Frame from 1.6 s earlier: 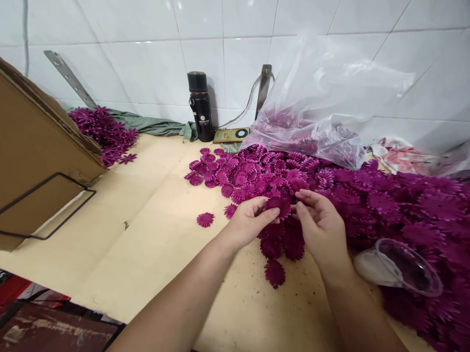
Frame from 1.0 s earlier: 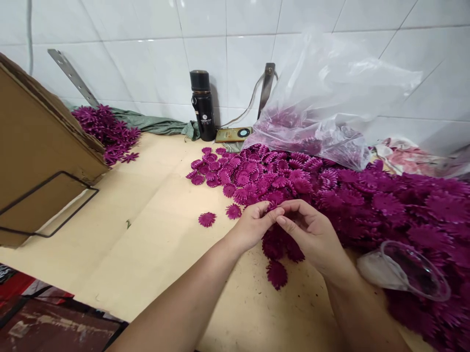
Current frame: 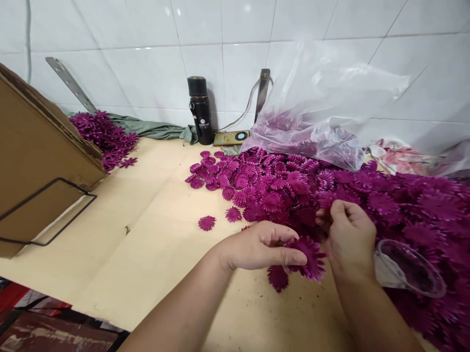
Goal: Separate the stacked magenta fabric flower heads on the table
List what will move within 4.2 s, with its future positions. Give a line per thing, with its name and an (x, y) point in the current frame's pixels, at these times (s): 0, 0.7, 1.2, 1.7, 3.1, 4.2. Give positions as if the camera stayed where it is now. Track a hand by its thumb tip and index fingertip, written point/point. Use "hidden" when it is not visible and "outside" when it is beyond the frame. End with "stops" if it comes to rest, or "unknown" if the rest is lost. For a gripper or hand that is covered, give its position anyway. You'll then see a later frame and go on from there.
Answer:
stack of magenta fabric flower heads: (328, 202) (276, 208) (288, 208) (318, 201) (328, 200) (273, 208)
left hand: (316, 261)/(300, 262) (283, 206)/(270, 216) (295, 218)/(281, 227) (311, 248)/(290, 254) (310, 241)/(296, 253) (284, 205)/(270, 221)
right hand: (326, 198)/(322, 207) (277, 217)/(277, 211) (296, 207)/(295, 210) (313, 199)/(316, 203) (321, 199)/(322, 202) (273, 219)/(274, 207)

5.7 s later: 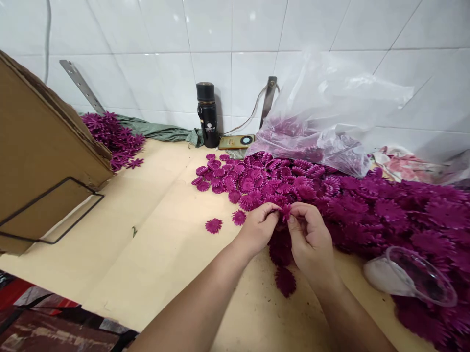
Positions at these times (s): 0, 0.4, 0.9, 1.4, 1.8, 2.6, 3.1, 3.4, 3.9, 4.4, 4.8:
stack of magenta fabric flower heads: (285, 212) (291, 213) (280, 220) (294, 213) (274, 203) (341, 200) (286, 207) (279, 209) (285, 211) (309, 204) (336, 193)
magenta fabric flower head: hidden hidden hidden hidden hidden hidden hidden hidden hidden (293, 216) (269, 201)
left hand: (280, 213)/(284, 217) (287, 206)/(278, 216) (286, 208)/(274, 218) (276, 195)/(272, 207) (278, 200)/(264, 212) (319, 238)/(299, 249) (290, 209)/(281, 217) (287, 207)/(267, 220) (285, 203)/(275, 220) (297, 213)/(288, 223) (275, 198)/(263, 211)
right hand: (291, 216)/(288, 216) (292, 215)/(289, 211) (283, 222)/(281, 225) (295, 212)/(298, 216) (278, 210)/(277, 201) (336, 191)/(335, 199) (297, 206)/(293, 200) (280, 216)/(279, 211) (290, 210)/(294, 216) (308, 201)/(312, 208) (328, 194)/(334, 202)

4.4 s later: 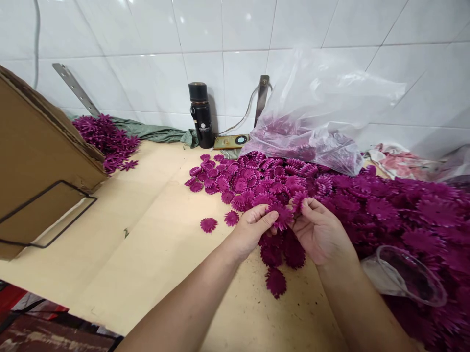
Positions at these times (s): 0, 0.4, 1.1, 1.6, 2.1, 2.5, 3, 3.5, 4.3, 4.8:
stack of magenta fabric flower heads: (298, 203) (325, 192) (305, 198) (279, 209) (272, 214) (274, 212) (282, 212) (277, 206) (310, 197) (279, 211)
magenta fabric flower head: (281, 216) (256, 201) (269, 209) hidden hidden hidden hidden hidden hidden hidden
left hand: (284, 213)/(277, 223) (260, 198)/(250, 212) (276, 212)/(273, 215) (273, 206)/(266, 213) (276, 205)/(267, 222) (276, 218)/(270, 230) (278, 213)/(274, 221) (272, 212)/(267, 222) (295, 256)/(297, 259) (277, 215)/(281, 209)
right hand: (297, 201)/(301, 208) (317, 193)/(323, 201) (309, 185)/(294, 202) (298, 203)/(287, 197) (274, 213)/(273, 216) (268, 214)/(272, 213) (291, 202)/(290, 207) (280, 212)/(275, 213) (308, 195)/(311, 197) (279, 207)/(290, 219)

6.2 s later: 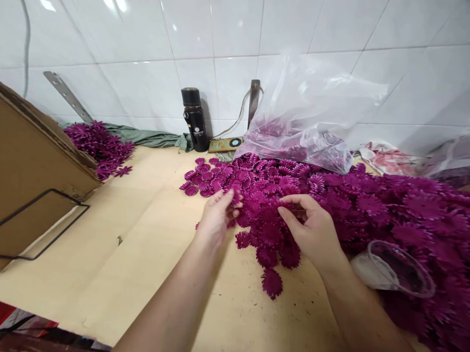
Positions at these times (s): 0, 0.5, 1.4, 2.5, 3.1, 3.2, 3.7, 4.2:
stack of magenta fabric flower heads: (276, 208) (261, 206) (279, 201) (260, 205) (296, 206) (298, 198) (271, 212) hidden
left hand: (235, 190)/(235, 195) (266, 203)/(255, 220) (276, 214)/(269, 213) (270, 208)/(257, 207) (270, 209)/(261, 207) (268, 207)/(261, 202) (263, 212)/(262, 219) (243, 213)/(252, 201)
right hand: (280, 207)/(280, 205) (262, 213)/(260, 204) (285, 201)/(288, 193) (262, 218)/(264, 208) (291, 204)/(292, 207) (300, 198)/(303, 202) (285, 204)/(284, 209) (255, 236)/(263, 199)

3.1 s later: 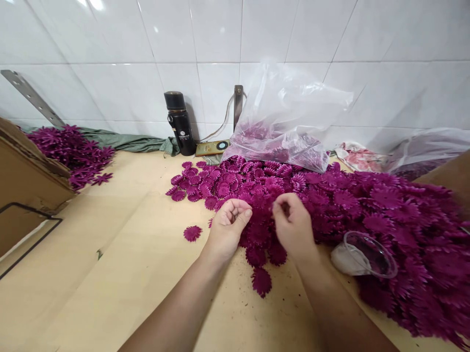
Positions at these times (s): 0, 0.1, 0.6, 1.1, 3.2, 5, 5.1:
stack of magenta fabric flower heads: (280, 205) (282, 198) (257, 213) hidden hidden hidden hidden
left hand: (255, 210)/(247, 209) (253, 208)/(247, 204) (250, 214)/(249, 221) (231, 216)/(240, 203) (245, 215)/(247, 209) (277, 199)/(304, 191) (270, 198)/(304, 192)
right hand: (275, 204)/(276, 207) (283, 198)/(286, 201) (270, 205)/(269, 209) (244, 238)/(250, 201) (420, 210)/(435, 197) (275, 233)/(285, 195) (276, 232)/(288, 201)

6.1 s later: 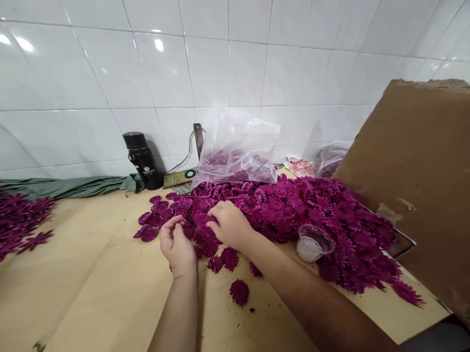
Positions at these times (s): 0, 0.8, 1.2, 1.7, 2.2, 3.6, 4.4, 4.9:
magenta fabric flower head: hidden hidden (204, 200) (247, 203) (237, 215) hidden hidden hidden
left hand: (178, 222)/(179, 218) (199, 224)/(202, 219) (196, 223)/(199, 218) (224, 220)/(225, 213) (241, 224)/(232, 209) (210, 223)/(215, 218) (235, 222)/(239, 219) unknown
right hand: (209, 221)/(209, 218) (215, 204)/(208, 200) (205, 198)/(202, 197) (243, 196)/(241, 200) (239, 210)/(235, 213) (318, 257)/(321, 265) (304, 224)/(298, 233) (204, 243)/(216, 233)

